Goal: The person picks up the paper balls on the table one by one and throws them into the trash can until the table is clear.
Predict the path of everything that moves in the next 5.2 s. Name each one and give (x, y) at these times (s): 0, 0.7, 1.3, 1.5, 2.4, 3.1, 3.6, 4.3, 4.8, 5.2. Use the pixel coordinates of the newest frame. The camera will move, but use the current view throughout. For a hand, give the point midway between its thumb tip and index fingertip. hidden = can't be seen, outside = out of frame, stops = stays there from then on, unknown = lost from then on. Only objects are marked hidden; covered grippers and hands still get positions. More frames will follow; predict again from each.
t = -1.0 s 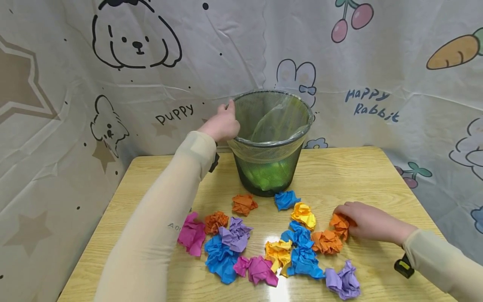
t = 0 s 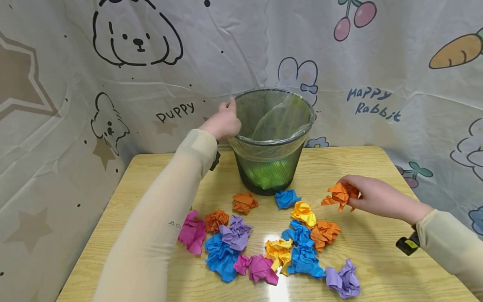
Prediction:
orange crumpled paper ball: (342, 195) (340, 169) (349, 132) (348, 122) (305, 96) (273, 110) (265, 116) (257, 166) stops
right hand: (334, 193) (333, 164) (343, 129) (342, 119) (304, 91) (270, 107) (262, 114) (264, 102) (288, 104) (315, 128)

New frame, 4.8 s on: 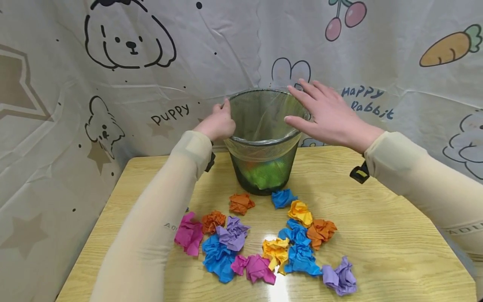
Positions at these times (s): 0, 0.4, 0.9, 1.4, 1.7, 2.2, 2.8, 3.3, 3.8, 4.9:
orange crumpled paper ball: (321, 232) (321, 232) (321, 232) (321, 232) (319, 233) (325, 227) (327, 213) (326, 215) (330, 191) (343, 123)
right hand: (281, 105) (308, 128) (309, 169) (303, 208) (301, 214) (306, 210) (310, 208) (312, 215) (317, 189) (329, 126)

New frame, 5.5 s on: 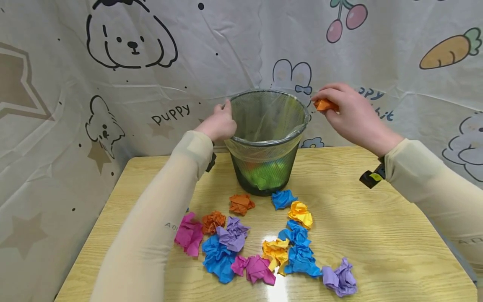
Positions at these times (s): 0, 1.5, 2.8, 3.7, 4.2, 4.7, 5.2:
orange crumpled paper ball: (325, 105) (265, 116) hidden hidden hidden hidden hidden
right hand: (310, 107) (253, 114) (268, 108) (309, 137) (301, 182) (294, 210) (295, 215)

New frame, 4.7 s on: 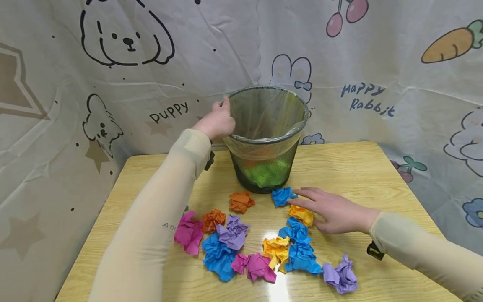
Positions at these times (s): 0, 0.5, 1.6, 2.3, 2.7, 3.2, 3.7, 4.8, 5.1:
yellow crumpled paper ball: (301, 215) (303, 214) (311, 214) (312, 214) (316, 207) (325, 187) (338, 165) (347, 108) (339, 102)
right hand: (294, 208) (295, 213) (299, 217) (301, 213) (304, 206) (313, 187) (325, 166) (333, 112) (324, 107)

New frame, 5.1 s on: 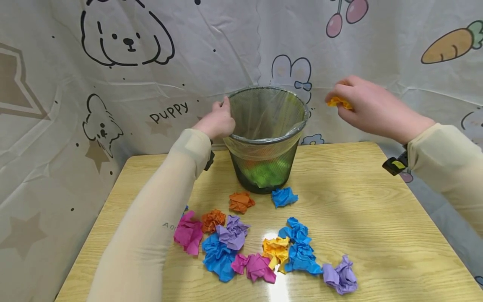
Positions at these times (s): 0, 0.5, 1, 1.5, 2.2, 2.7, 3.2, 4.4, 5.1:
yellow crumpled paper ball: (339, 102) (314, 101) (290, 103) (275, 109) (268, 116) (263, 168) stops
right hand: (324, 107) (302, 106) (278, 107) (265, 113) (256, 121) (252, 113) (268, 109) (305, 160) (313, 235)

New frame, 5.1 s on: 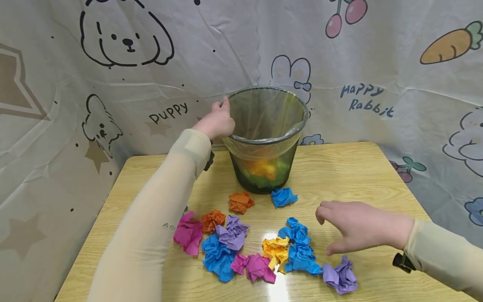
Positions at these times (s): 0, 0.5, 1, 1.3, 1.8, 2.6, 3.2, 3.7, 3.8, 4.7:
purple crumpled paper ball: (340, 276) (340, 277) (344, 276) (337, 261) (330, 239) (330, 240) (328, 224) (334, 191) (336, 181) (341, 116)
right hand: (315, 236) (321, 256) (328, 264) (328, 253) (316, 230) (316, 235) (316, 222) (322, 190) (324, 182) (328, 119)

